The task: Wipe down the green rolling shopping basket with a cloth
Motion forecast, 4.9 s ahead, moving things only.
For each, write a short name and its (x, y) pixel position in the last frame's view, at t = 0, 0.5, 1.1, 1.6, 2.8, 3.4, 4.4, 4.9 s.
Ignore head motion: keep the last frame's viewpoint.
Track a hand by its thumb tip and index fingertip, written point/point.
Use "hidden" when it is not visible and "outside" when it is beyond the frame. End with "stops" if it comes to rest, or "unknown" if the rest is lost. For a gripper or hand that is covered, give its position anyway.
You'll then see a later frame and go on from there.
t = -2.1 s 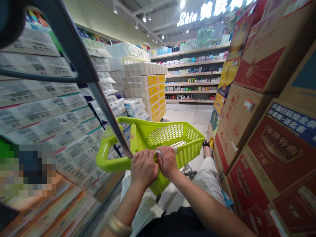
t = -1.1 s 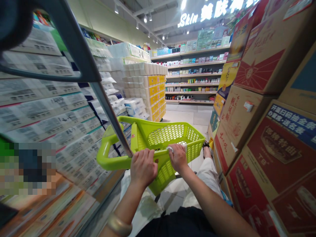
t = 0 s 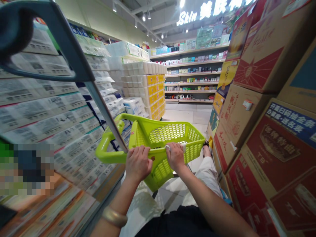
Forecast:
small white cloth: (168, 148) (173, 148) (179, 149) (176, 150) (181, 150) (182, 149) (170, 151) (163, 151)
left hand: (147, 158)/(150, 151) (145, 155)/(147, 150) (156, 157)/(158, 147) (156, 158)/(157, 148) (154, 158)/(154, 148) stops
right hand: (167, 147)/(165, 148) (172, 148)/(169, 146) (178, 149)/(176, 146) (177, 151)/(174, 148) (181, 148)/(179, 146) (181, 148)/(179, 147) (169, 151)/(167, 149) (163, 151)/(161, 149)

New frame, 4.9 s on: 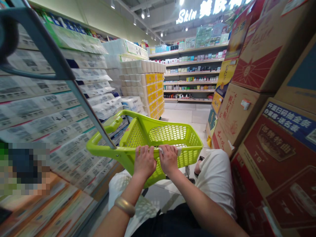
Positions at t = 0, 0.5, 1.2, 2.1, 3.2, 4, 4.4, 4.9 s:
small white cloth: (161, 151) (165, 152) (162, 152) (177, 150) (171, 152) (185, 150) (172, 152) (173, 152)
right hand: (161, 150)/(159, 148) (165, 151)/(163, 148) (162, 152)/(160, 149) (177, 150)/(175, 149) (171, 151)/(169, 150) (184, 149)/(182, 148) (171, 152)/(169, 150) (174, 150)/(172, 149)

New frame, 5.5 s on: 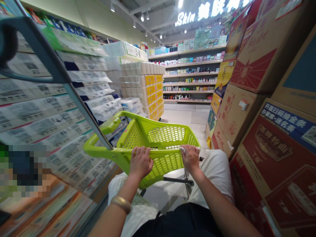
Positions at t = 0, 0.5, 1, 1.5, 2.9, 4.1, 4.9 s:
green rolling shopping basket: (152, 145) (150, 144) (148, 144) (148, 145) (151, 146) (161, 140) (161, 140)
small white cloth: (182, 149) (182, 151) (176, 156) (183, 161) (191, 164) (177, 159) (161, 166)
left hand: (150, 158)/(150, 150) (143, 155)/(144, 148) (169, 165)/(170, 151) (168, 168)/(170, 158) (170, 172)/(173, 161) (163, 176)/(163, 162) (159, 168)/(160, 163)
right hand: (182, 149)/(180, 147) (182, 151)/(180, 149) (176, 157)/(174, 154) (183, 159)/(180, 158) (190, 164)/(186, 163) (177, 160)/(173, 158) (160, 166)/(158, 163)

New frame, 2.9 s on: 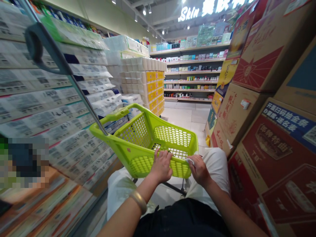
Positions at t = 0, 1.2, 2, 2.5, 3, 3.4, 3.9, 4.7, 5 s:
green rolling shopping basket: (151, 142) (161, 136) stops
small white cloth: (191, 161) (177, 156) (161, 162) (165, 160) (174, 155) (167, 159) (159, 162) (178, 155) (161, 162)
left hand: (169, 168)/(173, 158) (163, 171)/(162, 158) (159, 164)/(160, 160) (161, 165)/(159, 162) (161, 166)/(158, 163) stops
right hand: (189, 161)/(185, 160) (176, 156)/(173, 154) (160, 162)/(158, 160) (165, 159)/(164, 159) (173, 155)/(172, 156) (166, 159)/(166, 159) (159, 162)/(159, 162) (178, 155)/(176, 154) (160, 162)/(160, 161)

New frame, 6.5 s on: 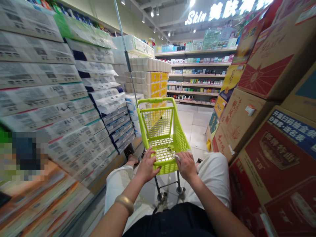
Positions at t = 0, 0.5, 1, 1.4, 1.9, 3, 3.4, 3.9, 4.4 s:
small white cloth: (178, 157) (169, 160) (163, 163) (163, 164) (173, 159) (176, 161) (156, 166) (165, 165) (178, 160)
right hand: (176, 156)/(175, 157) (168, 160)/(167, 160) (164, 163)/(162, 162) (164, 163)/(162, 162) (172, 159)/(170, 160) (176, 161)/(174, 161) (156, 168)/(155, 165) (165, 165)/(163, 163) (178, 160)/(175, 160)

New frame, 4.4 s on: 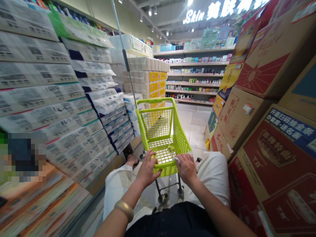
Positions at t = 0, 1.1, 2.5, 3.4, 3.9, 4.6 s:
green rolling shopping basket: (161, 138) (162, 138) (160, 140) (160, 140) (160, 141) (159, 147)
small white cloth: (177, 159) (163, 166) (175, 152) (178, 143) (176, 149) (175, 148)
left hand: (159, 169)/(157, 166) (150, 170)/(148, 165) (169, 176)/(166, 174) (171, 177)/(166, 178) (168, 178)/(164, 180) (165, 178)/(159, 182)
right hand: (177, 160)/(174, 160) (163, 166)/(161, 164) (168, 170)/(166, 167) (173, 154)/(169, 153) (169, 163)/(168, 164) (167, 159)/(165, 161)

